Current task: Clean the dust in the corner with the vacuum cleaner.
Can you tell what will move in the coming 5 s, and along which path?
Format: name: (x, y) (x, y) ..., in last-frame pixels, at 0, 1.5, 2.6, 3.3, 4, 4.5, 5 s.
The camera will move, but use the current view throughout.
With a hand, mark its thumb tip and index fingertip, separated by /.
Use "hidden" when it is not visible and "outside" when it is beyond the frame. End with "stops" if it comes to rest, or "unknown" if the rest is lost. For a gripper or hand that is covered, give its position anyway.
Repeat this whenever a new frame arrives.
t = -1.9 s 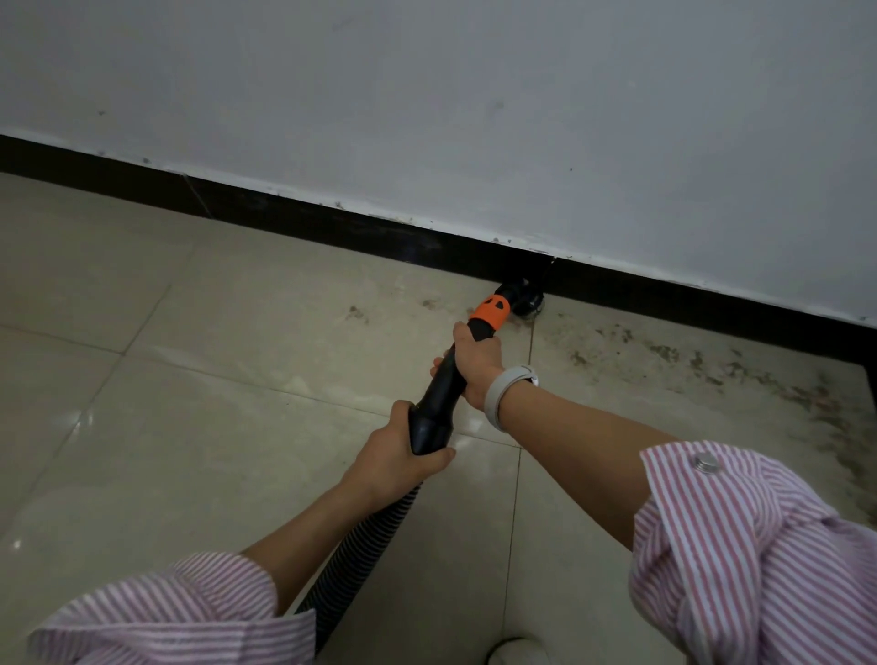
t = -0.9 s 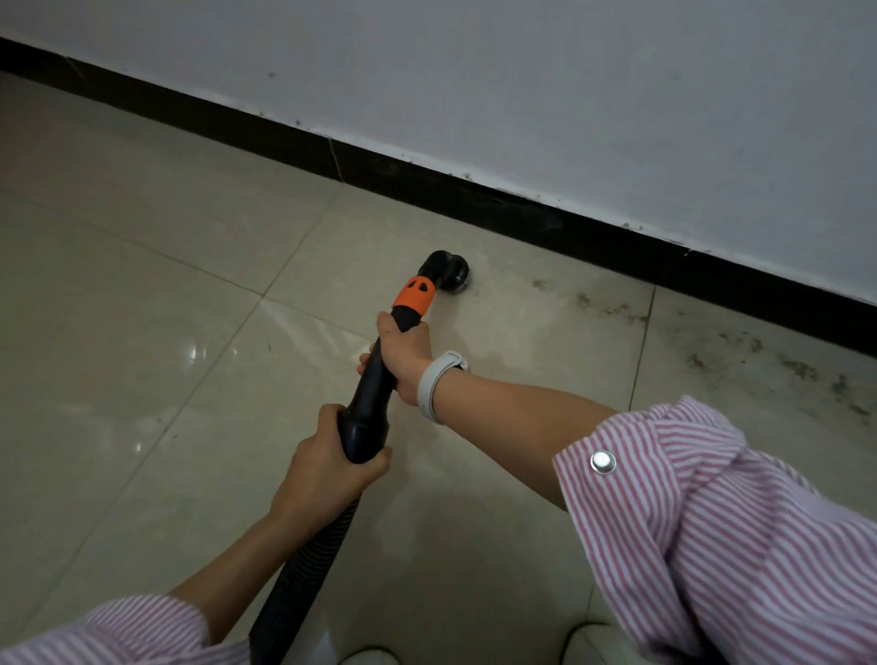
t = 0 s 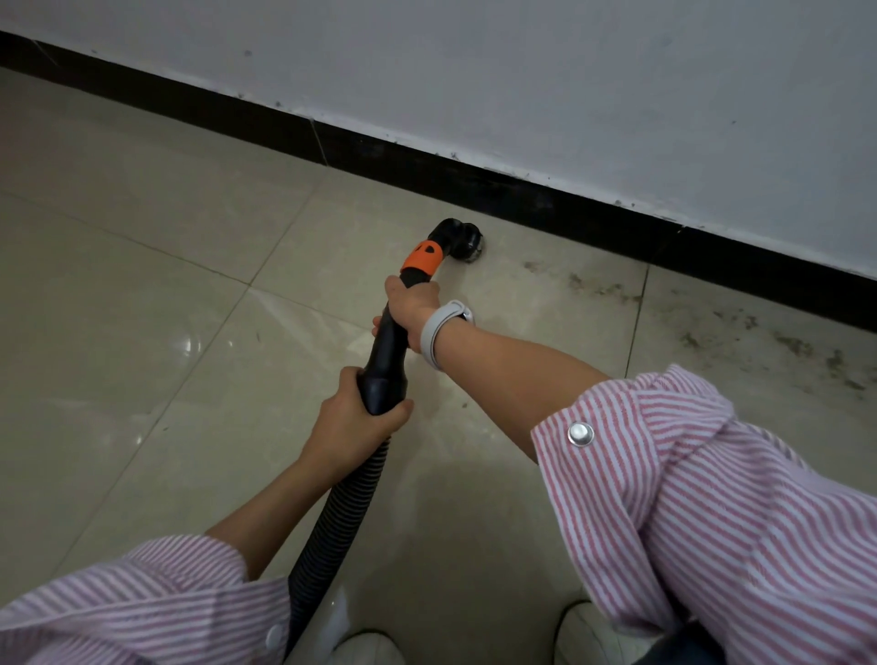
black vacuum hose with orange collar and brush nozzle: (388, 351) (466, 376) (573, 374) (609, 383) (636, 399) (619, 387) (665, 396)
left hand: (411, 401)/(375, 378) (487, 436)/(452, 407) (599, 436)/(565, 405) (639, 447)/(601, 411) (664, 464)/(627, 427) (648, 445)/(616, 409) (702, 463)/(660, 426)
right hand: (388, 281)/(411, 289) (469, 308)/(478, 315) (573, 306)/(581, 313) (610, 313)/(613, 322) (642, 328)/(645, 334) (634, 317)/(645, 324) (674, 324)/(674, 334)

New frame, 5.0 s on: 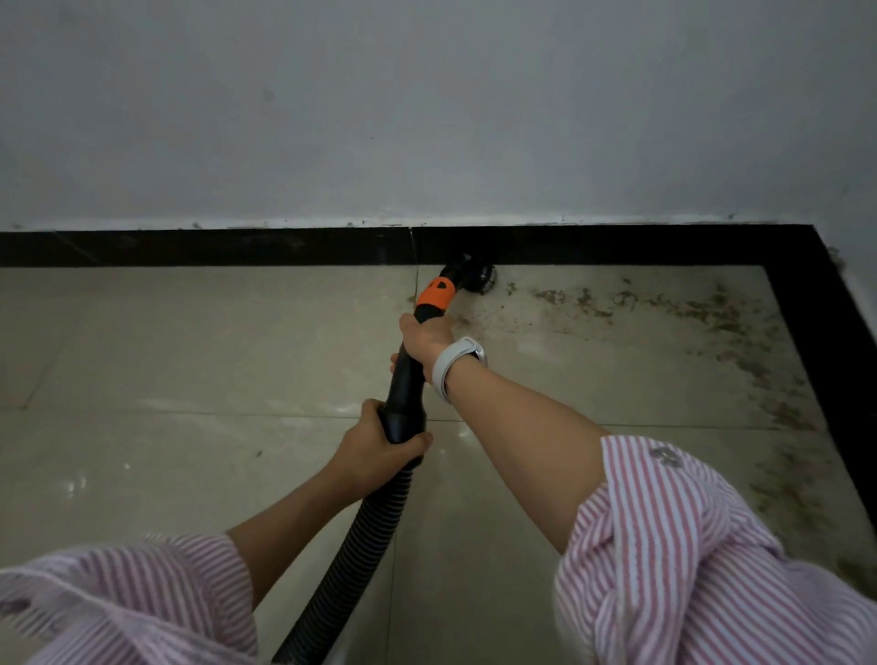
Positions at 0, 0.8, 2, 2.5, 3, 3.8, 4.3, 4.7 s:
black vacuum hose with orange collar and brush nozzle: (407, 383) (484, 383) (541, 382) (368, 420) (316, 428) (327, 414) (334, 380) (337, 408)
left hand: (430, 434)/(397, 412) (504, 430)/(474, 405) (568, 433)/(528, 405) (395, 477)/(362, 451) (341, 482)/(306, 462) (351, 465)/(323, 442) (357, 423)/(331, 406) (361, 460)/(333, 435)
right hand: (400, 316)/(425, 322) (482, 323)/(506, 325) (541, 318)/(552, 323) (359, 352)/(380, 350) (300, 363)/(329, 360) (319, 354)/(348, 352) (321, 317)/(355, 321) (329, 344)/(354, 347)

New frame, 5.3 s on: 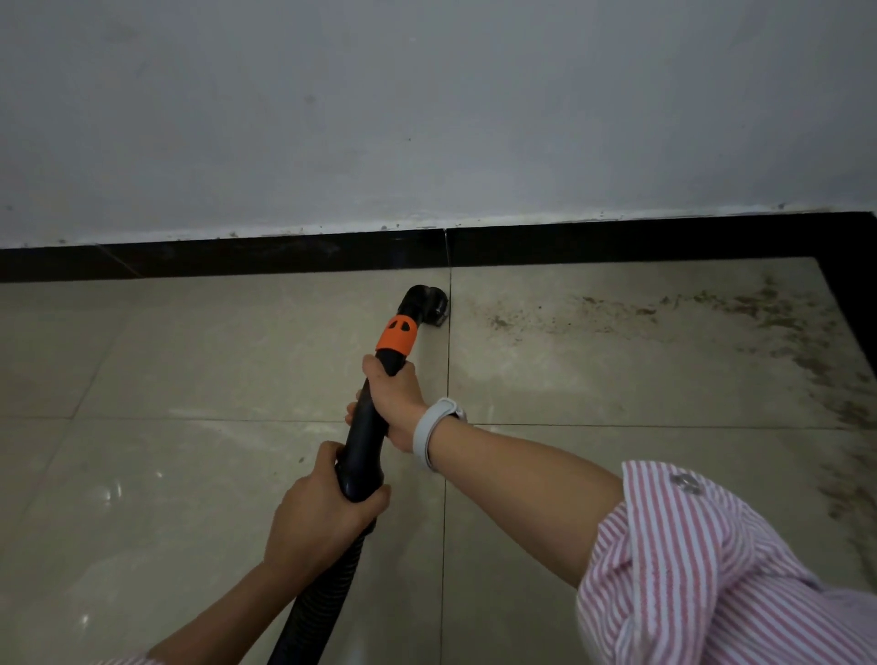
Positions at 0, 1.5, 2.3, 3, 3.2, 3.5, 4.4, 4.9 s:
black vacuum hose with orange collar and brush nozzle: (366, 428) (470, 424) (500, 422) (470, 458) (489, 465) (530, 474) (451, 487) (475, 477)
left hand: (389, 488)/(356, 459) (487, 486)/(459, 453) (519, 479)/(492, 446) (484, 519)/(452, 491) (501, 526)/(468, 494) (539, 535)/(511, 500) (471, 563)/(436, 525) (497, 541)/(464, 503)
right hand: (362, 363)/(375, 367) (469, 359)/(476, 368) (501, 353)/(506, 365) (463, 391)/(468, 398) (478, 398)/(487, 405) (534, 405)/(541, 410) (442, 414)/(454, 415) (467, 390)/(490, 401)

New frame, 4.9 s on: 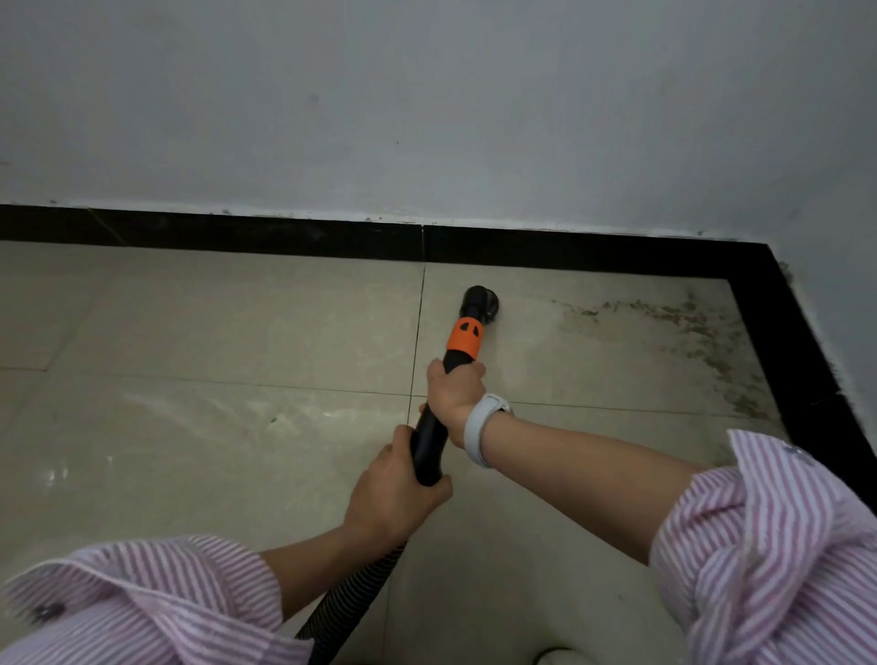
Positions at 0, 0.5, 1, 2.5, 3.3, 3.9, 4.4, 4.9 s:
black vacuum hose with orange collar and brush nozzle: (432, 428) (285, 473) (315, 486) (552, 361) (639, 346) (647, 341) (682, 345) (687, 377)
left hand: (446, 476)/(421, 446) (291, 539)/(277, 511) (320, 552)/(303, 527) (575, 400)/(560, 383) (664, 380)/(645, 364) (675, 369)/(654, 357) (707, 377)/(685, 360) (713, 411)/(691, 393)
right hand: (431, 356)/(450, 369) (280, 427)/(303, 426) (326, 420)/(344, 433) (537, 317)/(554, 330) (628, 306)/(633, 323) (636, 296)/(642, 316) (667, 301)/(669, 320) (679, 330)/(678, 350)

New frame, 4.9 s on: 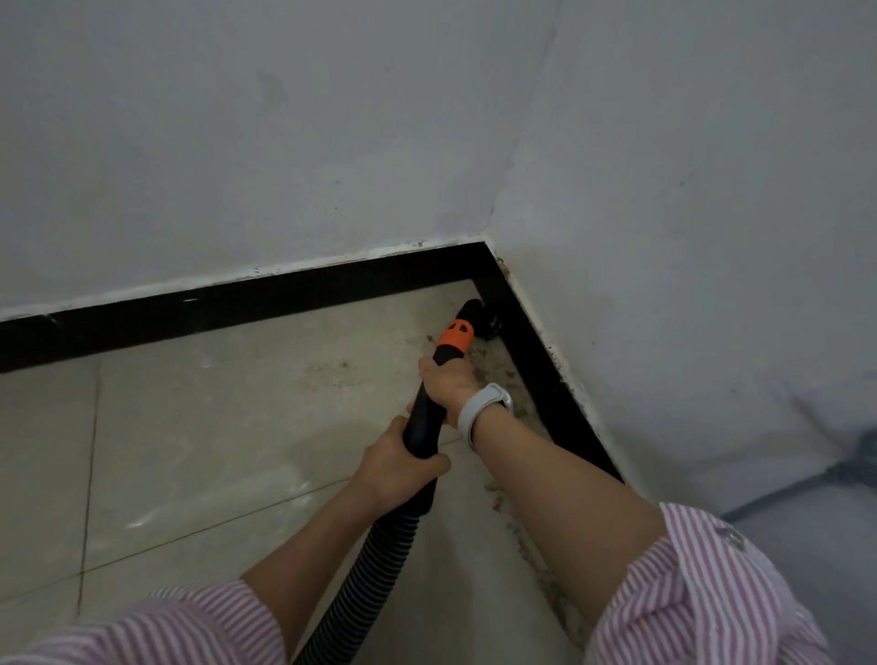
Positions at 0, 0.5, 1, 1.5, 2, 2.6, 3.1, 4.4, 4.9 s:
black vacuum hose with orange collar and brush nozzle: (428, 414) (430, 487) (410, 528) (331, 423) (355, 404) (371, 438) (357, 509) (358, 472) (360, 511)
left hand: (446, 456)/(426, 439) (443, 550)/(426, 520) (413, 611)/(399, 575) (343, 470)/(326, 448) (364, 426)/(353, 413) (374, 470)/(360, 462) (354, 551)/(338, 539) (355, 508)/(343, 492) (345, 557)/(338, 537)
right hand: (416, 359)/(425, 378) (427, 417)/(448, 430) (423, 452)/(444, 466) (322, 357)/(359, 369) (349, 344)/(378, 358) (384, 379)/(409, 389) (383, 437)/(411, 450) (385, 394)/(425, 389) (388, 433)/(427, 442)

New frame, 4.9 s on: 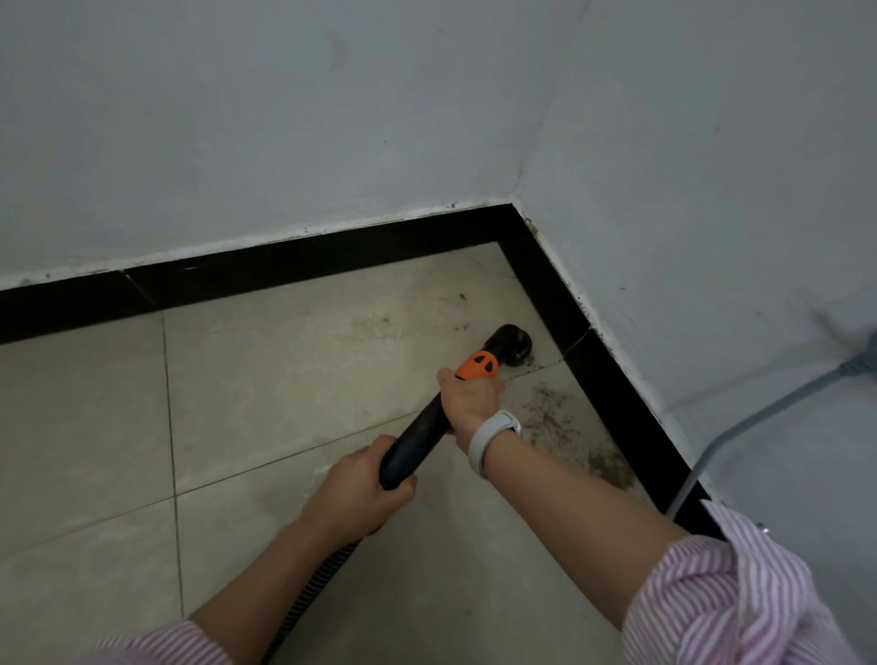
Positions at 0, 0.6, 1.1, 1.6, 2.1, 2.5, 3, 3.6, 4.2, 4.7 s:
black vacuum hose with orange collar and brush nozzle: (421, 436) (419, 397) (431, 438) (424, 439) (416, 448) (382, 438) (406, 374) (332, 414) (297, 460) (401, 425)
left hand: (414, 470)/(405, 455) (417, 427)/(410, 411) (422, 474)/(417, 459) (413, 477)/(410, 460) (405, 487)/(401, 464) (371, 481)/(365, 459) (397, 401)/(386, 380) (325, 449)/(309, 428) (291, 506)/(276, 478) (394, 465)/(384, 444)
right hand: (441, 370)/(472, 381) (440, 333)/(464, 343) (464, 375)/(489, 385) (458, 380)/(483, 391) (451, 389)/(471, 396) (402, 377)/(422, 380) (423, 321)/(434, 323) (347, 352)/(363, 349) (303, 383)/(329, 384) (412, 361)/(428, 363)

